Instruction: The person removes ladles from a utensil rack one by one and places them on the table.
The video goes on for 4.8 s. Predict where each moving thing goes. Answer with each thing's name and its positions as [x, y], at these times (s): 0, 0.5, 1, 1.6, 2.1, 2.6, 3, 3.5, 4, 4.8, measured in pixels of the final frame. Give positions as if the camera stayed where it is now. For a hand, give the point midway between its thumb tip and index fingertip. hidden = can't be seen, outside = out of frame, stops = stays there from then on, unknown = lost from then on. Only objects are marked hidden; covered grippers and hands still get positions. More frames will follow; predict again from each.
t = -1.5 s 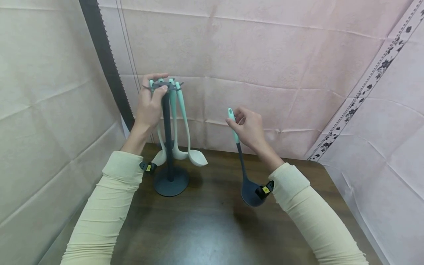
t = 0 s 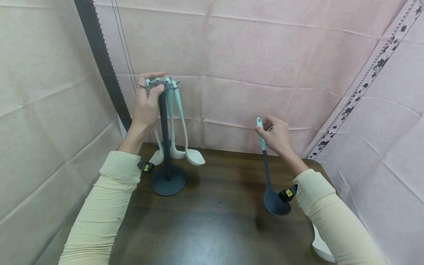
dark grey ladle with mint handle: [267, 171] [275, 177] [280, 183] [287, 194] [290, 201] [291, 207] [293, 210] [293, 213] [293, 216] [292, 218]
right hand: [257, 128] [265, 133] [271, 141] [278, 153] [282, 160] [284, 167] [284, 170] [283, 175] [283, 180] [281, 181]

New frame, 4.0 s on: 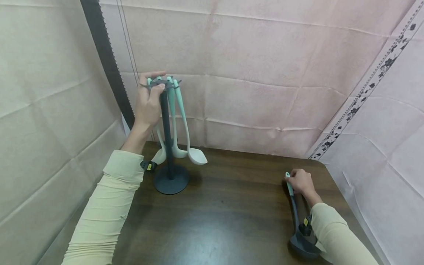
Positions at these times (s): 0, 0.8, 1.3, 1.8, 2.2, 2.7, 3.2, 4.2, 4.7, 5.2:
right hand: [286, 180] [284, 181] [283, 182] [283, 182] [283, 183] [283, 182] [280, 166] [273, 160] [267, 159] [259, 152]

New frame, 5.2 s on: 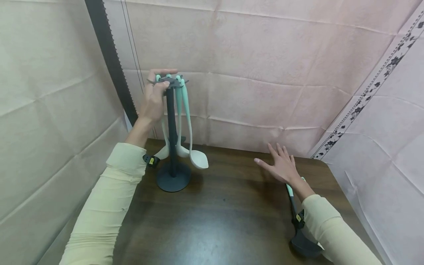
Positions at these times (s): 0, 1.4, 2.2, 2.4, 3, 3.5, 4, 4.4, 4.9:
white ladle with mint handle: [189, 126] [189, 126] [189, 126] [189, 126] [189, 126] [189, 126] [179, 136] [178, 135] [182, 137]
left hand: [167, 77] [157, 70] [158, 71] [159, 72] [162, 72] stops
right hand: [262, 151] [238, 137] [207, 114] [199, 107] [183, 98] [175, 94] [169, 91] stops

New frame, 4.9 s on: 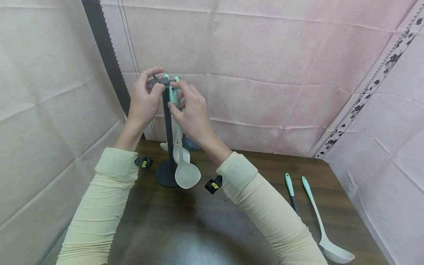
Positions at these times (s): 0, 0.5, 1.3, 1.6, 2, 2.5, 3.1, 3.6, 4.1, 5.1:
white ladle with mint handle: [180, 138] [185, 138] [189, 140] [191, 140] [191, 141] [191, 141] [191, 142] [195, 144] [203, 143] [217, 144]
right hand: [168, 94] [170, 94] [171, 94] [173, 95] [172, 96] [173, 96] [175, 96] [180, 96] [195, 95] [213, 95]

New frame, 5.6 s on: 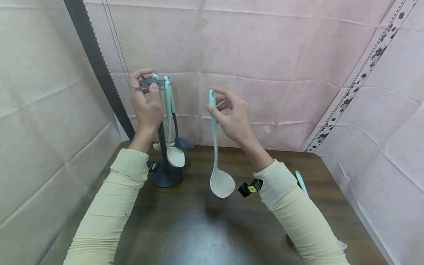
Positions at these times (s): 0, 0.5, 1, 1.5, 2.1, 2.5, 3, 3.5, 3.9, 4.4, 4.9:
white ladle with mint handle: [216, 146] [222, 149] [231, 150] [236, 155] [240, 159] [245, 161] [247, 165] [254, 169] [258, 172] [262, 176] [264, 181]
right hand: [207, 97] [214, 101] [223, 103] [228, 108] [234, 112] [238, 115] [241, 119] [248, 124] [252, 127] [256, 133] [258, 138]

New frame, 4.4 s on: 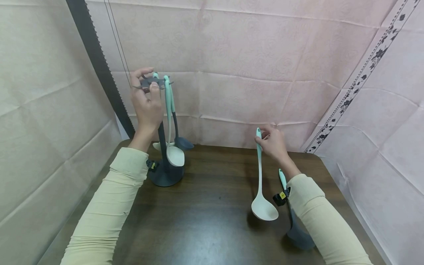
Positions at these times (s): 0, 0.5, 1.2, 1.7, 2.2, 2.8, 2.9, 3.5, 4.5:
white ladle with mint handle: [260, 176] [263, 180] [263, 191] [265, 196] [266, 198] [267, 202] [267, 203] [268, 204] [268, 207]
right hand: [255, 133] [258, 138] [259, 149] [259, 154] [261, 156] [260, 160] [260, 160] [259, 163] [260, 167]

